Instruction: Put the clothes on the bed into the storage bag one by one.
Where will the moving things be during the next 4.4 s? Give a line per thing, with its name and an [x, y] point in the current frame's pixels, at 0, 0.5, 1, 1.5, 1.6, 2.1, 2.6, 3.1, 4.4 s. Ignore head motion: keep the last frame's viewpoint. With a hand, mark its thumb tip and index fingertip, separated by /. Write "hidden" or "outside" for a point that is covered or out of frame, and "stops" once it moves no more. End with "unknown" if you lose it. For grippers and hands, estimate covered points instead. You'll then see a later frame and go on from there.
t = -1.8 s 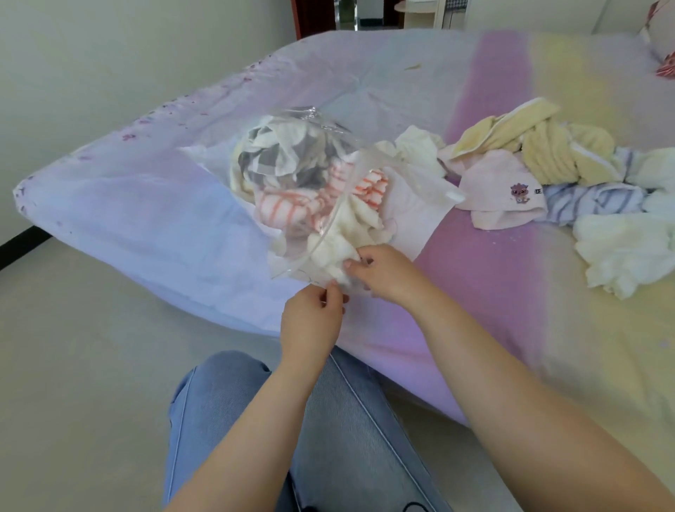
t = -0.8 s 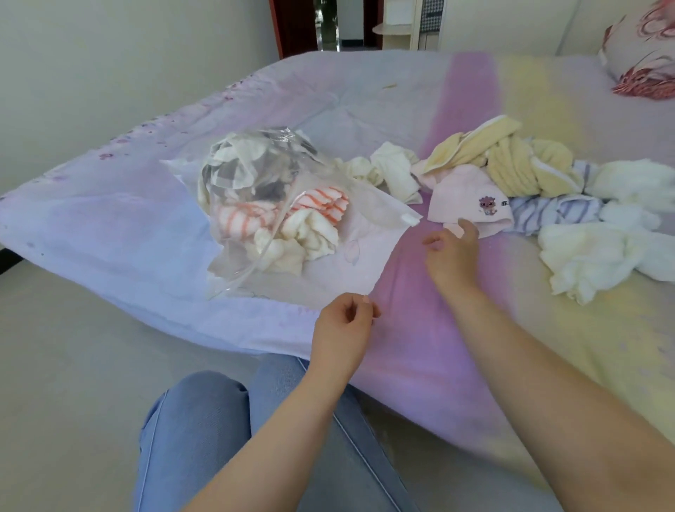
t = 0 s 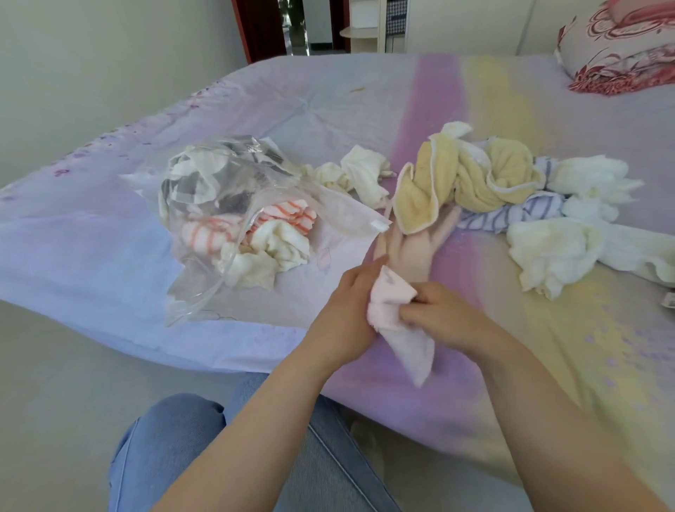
clear plastic storage bag: [253, 224] [253, 224] [253, 224] [253, 224] [253, 224] [239, 222] [233, 233] [228, 237] [204, 251]
yellow garment with white trim: [464, 177] [443, 210] [419, 219] [327, 331] [307, 340] [285, 307] [283, 288] [239, 265] [220, 261]
pale pink garment: [401, 306] [406, 335] [373, 431] [373, 431] [373, 431] [373, 431] [373, 431] [373, 431] [380, 345]
left hand: [378, 312]/[385, 264] [386, 314]/[377, 324] [380, 304]/[364, 265] [323, 316]/[322, 291] [317, 317]/[317, 296] [266, 336]/[269, 335] [258, 325]/[257, 352] [232, 315]/[251, 320] [276, 326]/[253, 315]
right hand: [397, 313]/[387, 320] [414, 262]/[433, 213] [410, 237]/[434, 195] [332, 343]/[330, 306] [317, 350]/[312, 316] [293, 304]/[303, 262] [290, 289]/[296, 278] [230, 306]/[235, 259] [370, 337]/[407, 307]

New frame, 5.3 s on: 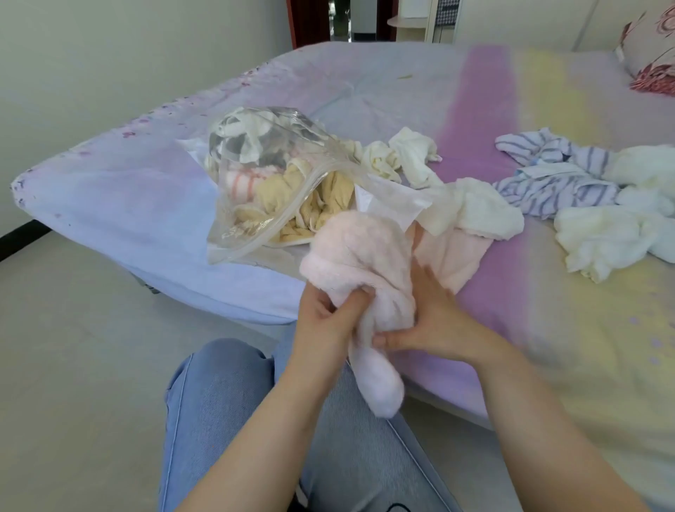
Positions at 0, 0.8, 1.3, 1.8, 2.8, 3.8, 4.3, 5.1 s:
clear plastic storage bag: [290, 190] [290, 190] [272, 179] [270, 188] [299, 147] [315, 174] [308, 173] [297, 172]
pale pink garment: [369, 280] [368, 321] [292, 235] [257, 197] [293, 172] [264, 162] stops
off-white cloth: [475, 209] [475, 209] [475, 209] [475, 209] [475, 209] [475, 202] [428, 239] [339, 194]
left hand: [367, 285]/[359, 264] [347, 262]/[364, 296] [285, 288]/[272, 302] [258, 257]/[233, 234] [283, 115]/[310, 136] [321, 139]/[335, 116] [317, 139]/[337, 120] [306, 139]/[322, 123]
right hand: [368, 343]/[378, 260] [371, 311]/[376, 284] [299, 206]/[294, 207] [257, 217]/[280, 227] [286, 178]/[305, 160] [430, 189]/[465, 186] [435, 241]/[441, 218] [329, 231]/[348, 189]

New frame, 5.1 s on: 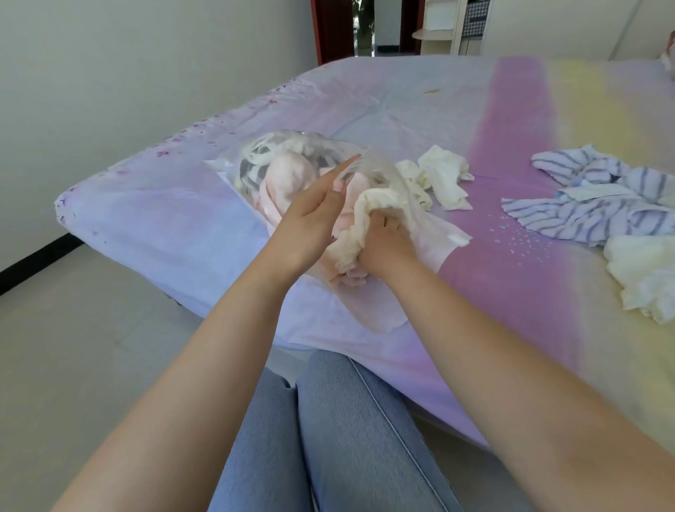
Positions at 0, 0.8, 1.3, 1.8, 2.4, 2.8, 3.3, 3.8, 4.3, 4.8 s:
clear plastic storage bag: [332, 206] [341, 212] [348, 201] [341, 208] [348, 210] [340, 210] [332, 207] [334, 213] [343, 201] [339, 207]
off-white cloth: [369, 220] [388, 232] stops
crumpled ivory cloth: [413, 183] [413, 183] [412, 177] [485, 227] [462, 277] [476, 287] [326, 214] [322, 201] stops
small white cloth: [446, 175] [446, 175] [446, 175] [446, 175] [446, 175] [446, 175] [446, 175] [446, 175] [445, 171] [450, 209]
left hand: [343, 174]/[360, 156] [363, 177]/[377, 160] [353, 181]/[364, 172] [349, 183]/[363, 173] [348, 179]/[367, 174] [354, 179]/[367, 166] [320, 188]/[337, 186] [347, 187]/[362, 177] [358, 184]/[375, 174] [350, 187]/[367, 176]
right hand: [358, 257]/[378, 214] [479, 199]/[468, 202] [404, 210]/[404, 208] [491, 232]/[488, 236] [444, 266]/[447, 265] [485, 283]/[501, 272] [298, 244]/[314, 213] [418, 257]/[408, 253] [434, 208]/[430, 211] [460, 256]/[472, 248]

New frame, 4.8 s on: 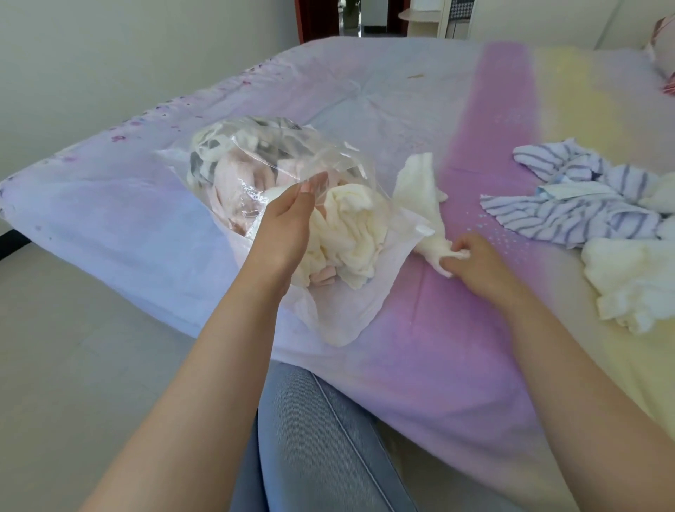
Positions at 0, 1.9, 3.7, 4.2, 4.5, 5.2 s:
clear plastic storage bag: [295, 209] [277, 206] [278, 187] [283, 193] stops
small white cloth: [424, 209] [299, 202] [282, 248] stops
cream garment: [338, 159] [338, 159] [344, 161] [398, 174] [404, 217] [525, 264]
left hand: [307, 186]/[328, 174] [276, 220]/[304, 198] [242, 179]/[269, 161] [253, 178]/[276, 163] [265, 183]/[286, 168] [285, 187]/[309, 176]
right hand: [434, 261]/[447, 252] [277, 236]/[289, 209] [368, 200]/[362, 196] [442, 101]/[450, 80] [370, 226]/[382, 210] [516, 237]/[490, 242]

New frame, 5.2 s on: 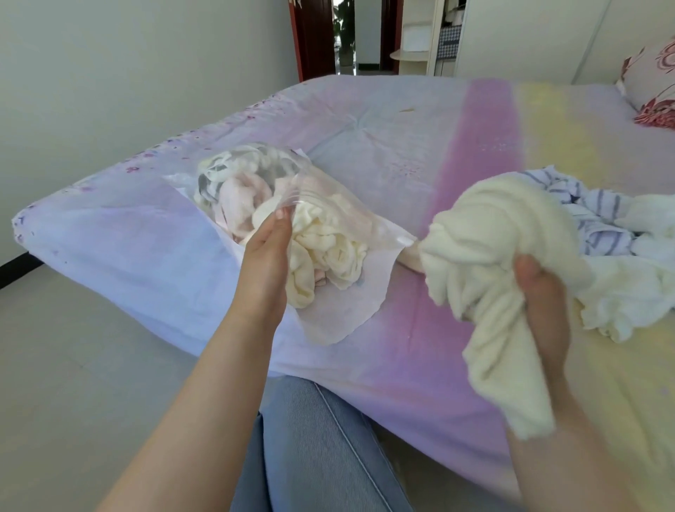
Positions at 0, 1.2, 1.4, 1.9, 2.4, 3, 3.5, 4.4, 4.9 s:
clear plastic storage bag: [290, 222] [294, 231] [301, 227] [300, 232] [295, 224] [296, 228] [315, 222] [407, 219] [394, 222]
cream garment: [501, 274] [364, 286] [358, 284] [346, 258] [320, 240] [464, 232] stops
fluffy white cloth: [628, 296] [628, 296] [628, 296] [628, 296] [628, 296] [628, 296] [628, 296] [612, 299] [537, 283]
left hand: [294, 212]/[315, 203] [326, 221]/[340, 207] [333, 220]/[340, 204] [319, 222]/[337, 209] [278, 213]/[303, 205] [321, 259]/[307, 213] [329, 259]/[301, 211] [433, 274]/[428, 233] [416, 278]/[427, 261]
right hand: [494, 252]/[473, 258] [393, 299]/[423, 291] [386, 281]/[396, 285] [316, 291]/[298, 275] [278, 258]/[267, 238] [352, 257]/[358, 235] [436, 251]/[426, 234] [604, 338]/[617, 324] [515, 306]/[560, 309]

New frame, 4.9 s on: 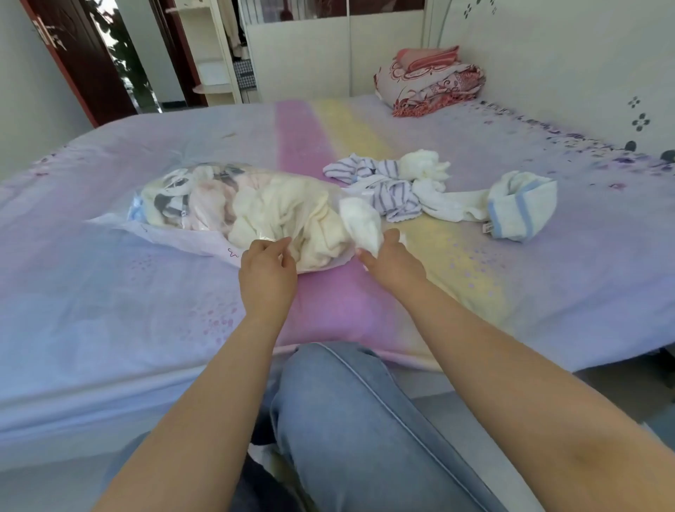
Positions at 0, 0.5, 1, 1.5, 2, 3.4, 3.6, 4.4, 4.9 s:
clear plastic storage bag: [248, 214] [255, 206] [264, 197] [263, 196] [256, 197] [261, 197] [256, 197] [261, 200] [261, 200]
fluffy white cloth: [364, 225] [333, 217] [269, 198] [288, 186] stops
white towel with blue stripes: [501, 206] [501, 206] [501, 206] [501, 206] [501, 206] [377, 237] [405, 222] [395, 262] [393, 262]
left hand: [283, 252]/[287, 238] [290, 239]/[278, 205] [281, 222]/[282, 199] [301, 220]/[302, 213] [288, 228]/[297, 234] [311, 230]/[310, 206] [310, 229]/[309, 205] [372, 221]/[381, 253] [345, 219]/[362, 234]
right hand: [359, 247]/[386, 239] [299, 257]/[290, 223] [273, 242]/[263, 245] [325, 242]/[320, 230] [313, 251]/[291, 244] [373, 217]/[372, 213] [383, 222]/[408, 222] [388, 276]/[386, 221] unknown

